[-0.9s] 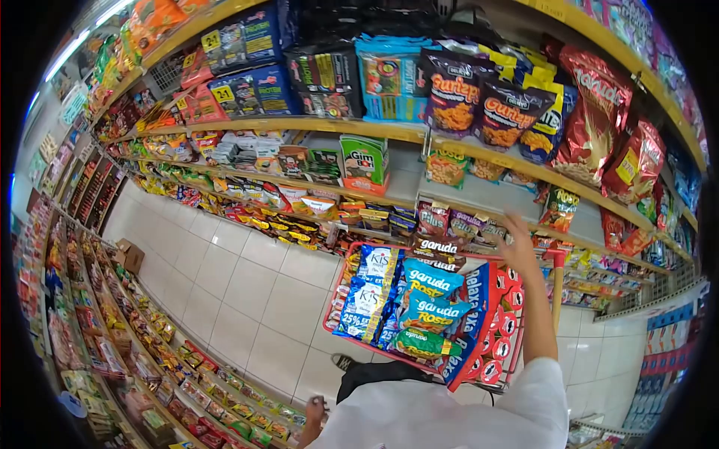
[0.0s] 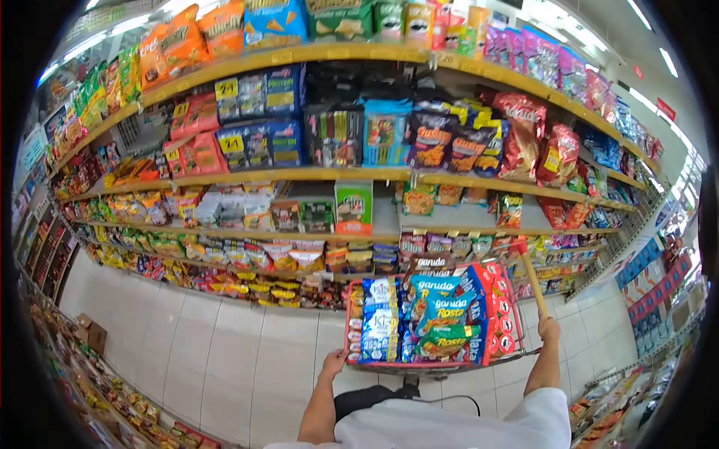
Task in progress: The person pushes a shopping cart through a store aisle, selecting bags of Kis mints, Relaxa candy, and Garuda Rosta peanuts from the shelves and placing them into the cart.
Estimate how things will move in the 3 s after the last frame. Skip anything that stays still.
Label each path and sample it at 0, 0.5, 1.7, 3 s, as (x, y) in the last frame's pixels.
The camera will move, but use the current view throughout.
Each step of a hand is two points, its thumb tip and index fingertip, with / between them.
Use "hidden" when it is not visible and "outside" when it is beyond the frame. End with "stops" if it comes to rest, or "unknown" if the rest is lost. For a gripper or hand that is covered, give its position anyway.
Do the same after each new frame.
red shopping cart filled with snack bags: (436, 315) (415, 329) (301, 324) (182, 320)
left hand: (346, 348)/(346, 350) (329, 361)/(329, 363) (239, 368)/(243, 373) (246, 382)/(228, 377)
right hand: (542, 311)/(544, 324) (533, 328)/(541, 341) (417, 330)/(437, 329) (270, 347)/(282, 345)

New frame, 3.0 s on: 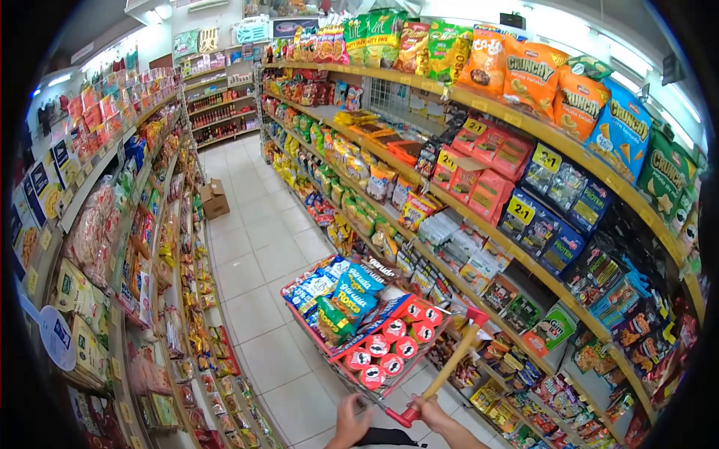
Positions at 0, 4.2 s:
red shopping cart filled with snack bags: (365, 323) (226, 152)
left hand: (371, 409)/(360, 395) (210, 183)/(208, 186)
right hand: (412, 395)/(420, 398) (253, 162)/(254, 164)

